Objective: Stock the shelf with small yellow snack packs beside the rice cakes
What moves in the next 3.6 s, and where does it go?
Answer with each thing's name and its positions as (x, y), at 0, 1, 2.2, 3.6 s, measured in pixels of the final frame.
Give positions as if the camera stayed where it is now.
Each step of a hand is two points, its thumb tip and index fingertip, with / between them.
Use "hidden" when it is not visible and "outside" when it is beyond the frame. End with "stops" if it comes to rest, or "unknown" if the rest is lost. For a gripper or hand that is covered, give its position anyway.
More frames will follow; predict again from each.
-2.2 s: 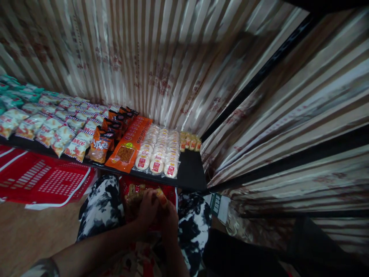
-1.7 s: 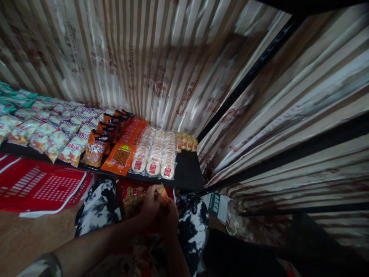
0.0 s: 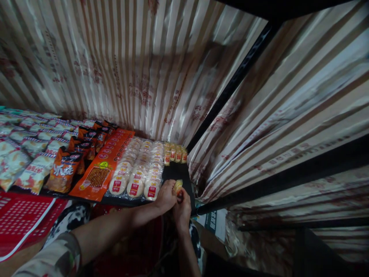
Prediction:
small yellow snack packs: (178, 188) (176, 163) (173, 157) (174, 157)
left hand: (173, 191)/(177, 186) (169, 174)/(172, 167) (169, 175)/(171, 169) (170, 173)/(173, 167)

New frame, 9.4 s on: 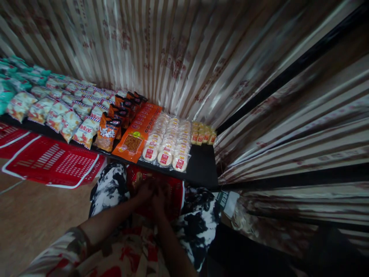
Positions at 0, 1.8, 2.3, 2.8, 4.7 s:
small yellow snack packs: hidden (152, 187) (154, 186) (174, 183) (209, 145)
right hand: (153, 193)/(155, 183) (155, 197)/(153, 187) (155, 194)/(157, 185) (173, 189)/(176, 179) (208, 149)/(211, 148)

